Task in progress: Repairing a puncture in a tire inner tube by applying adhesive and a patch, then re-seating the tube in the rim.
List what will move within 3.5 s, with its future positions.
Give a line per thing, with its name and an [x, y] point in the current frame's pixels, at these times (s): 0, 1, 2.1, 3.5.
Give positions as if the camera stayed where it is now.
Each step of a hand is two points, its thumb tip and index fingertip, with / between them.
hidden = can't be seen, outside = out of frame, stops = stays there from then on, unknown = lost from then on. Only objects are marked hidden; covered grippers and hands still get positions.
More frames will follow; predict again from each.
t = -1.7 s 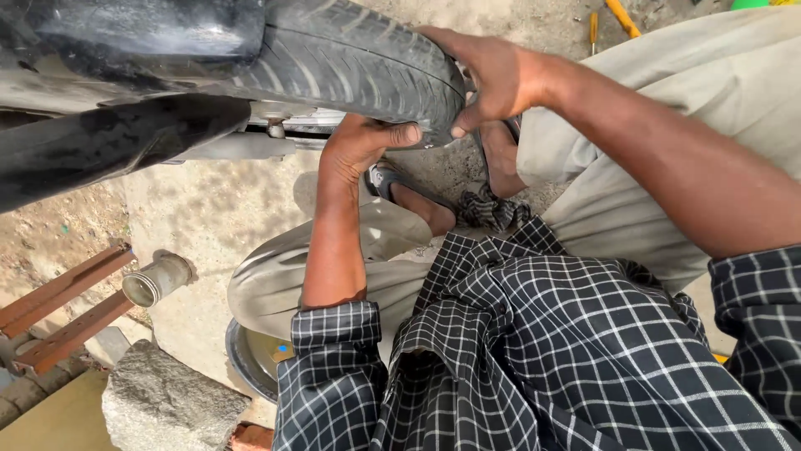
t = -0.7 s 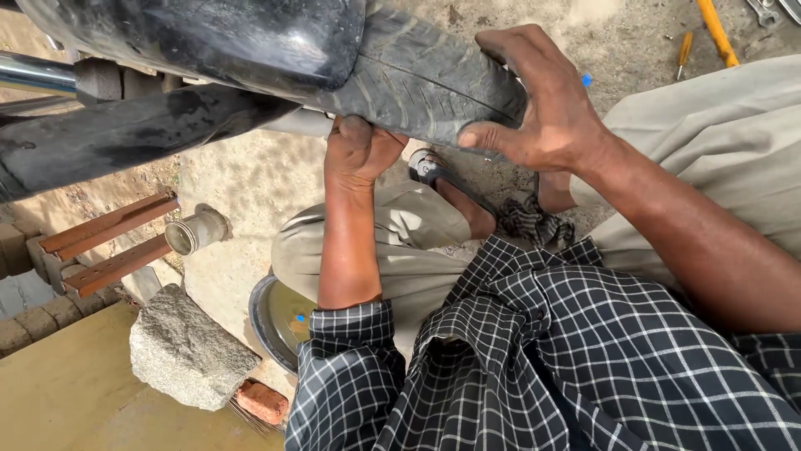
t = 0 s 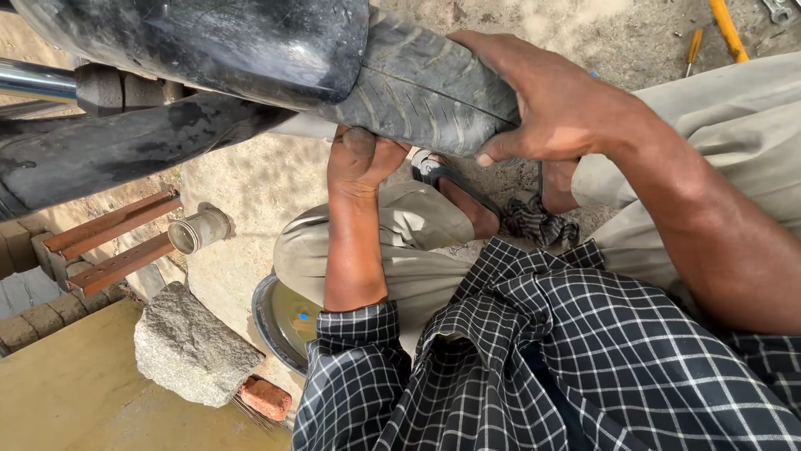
black motorcycle tire on alloy wheel: [419, 88] [427, 86] [425, 80] [300, 31]
left hand: [348, 140]/[379, 70] [342, 138]/[375, 68] [345, 126]/[373, 61] outside
right hand: [474, 169]/[459, 33] [468, 90]/[471, 34] [482, 94]/[489, 47] outside

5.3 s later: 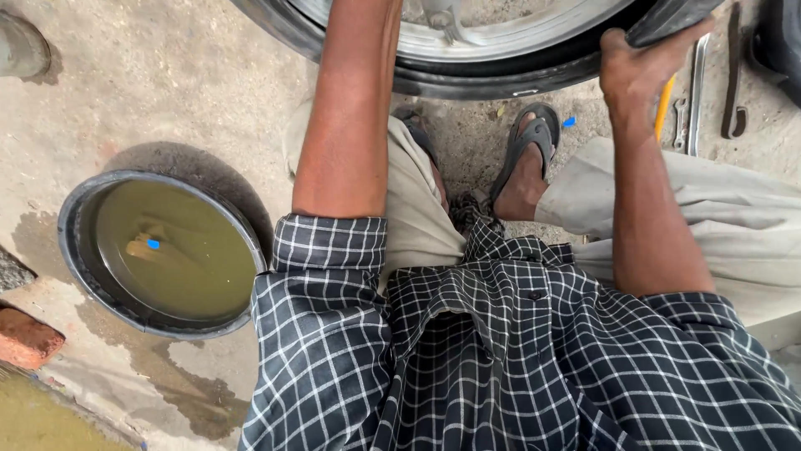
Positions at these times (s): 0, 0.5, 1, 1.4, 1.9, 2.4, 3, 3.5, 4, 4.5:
black motorcycle tire on alloy wheel: [482, 63] [498, 71] [503, 63] [514, 72] [517, 86] [526, 95] [532, 102] [531, 107] [459, 93] [387, 13]
right hand: [612, 51]/[701, 14] [474, 77]/[473, 86] [492, 57]/[499, 87] [491, 71]/[488, 78] [479, 118]/[485, 130] [490, 133]/[463, 87] [486, 135]/[453, 102] [481, 139]/[461, 106] [585, 97]/[587, 77] [736, 203]/[740, 206]

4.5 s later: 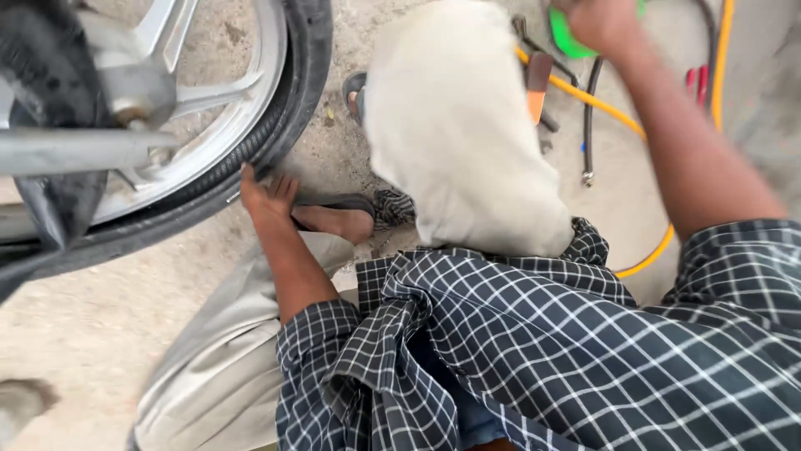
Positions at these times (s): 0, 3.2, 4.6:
black motorcycle tire on alloy wheel: [188, 138] [72, 87] [306, 71]
left hand: [244, 163]/[263, 179] [254, 130]/[250, 128] [274, 129]/[302, 156]

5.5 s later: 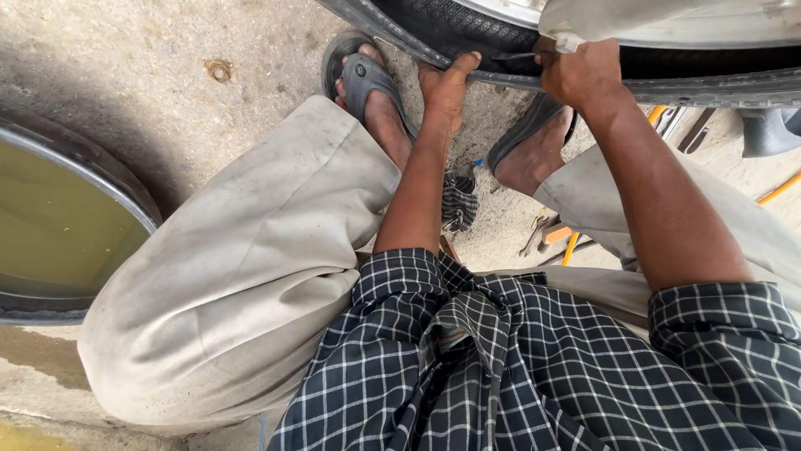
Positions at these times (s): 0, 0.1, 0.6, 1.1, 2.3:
right hand: [544, 54]/[545, 51] [541, 52]/[540, 51] [558, 55]/[554, 44] [553, 71]/[541, 49] [556, 57]/[543, 48]

